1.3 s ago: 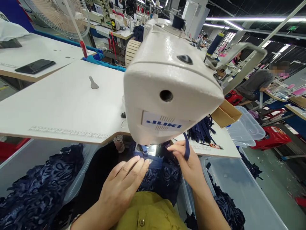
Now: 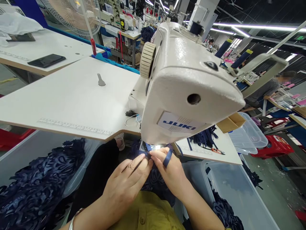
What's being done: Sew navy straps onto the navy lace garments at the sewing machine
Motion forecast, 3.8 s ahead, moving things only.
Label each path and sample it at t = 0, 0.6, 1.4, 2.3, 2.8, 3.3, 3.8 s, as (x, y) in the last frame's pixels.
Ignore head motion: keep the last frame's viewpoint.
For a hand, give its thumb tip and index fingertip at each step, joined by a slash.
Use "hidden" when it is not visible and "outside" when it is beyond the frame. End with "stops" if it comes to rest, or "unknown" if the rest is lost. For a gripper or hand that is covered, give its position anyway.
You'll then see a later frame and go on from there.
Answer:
navy lace garment with straps: (154, 176) (155, 177) (160, 173) (160, 178) (165, 176) (169, 174) (166, 173)
orange thread snips: (218, 151) (218, 151) (218, 151) (218, 151) (218, 151) (216, 147) (197, 161)
left hand: (142, 174)/(153, 164) (142, 172)/(152, 163) (142, 173)/(151, 165) (144, 173)/(141, 167) unknown
right hand: (156, 159)/(149, 153) (157, 163)/(147, 154) (169, 147)/(166, 145) (192, 145)/(185, 146) unknown

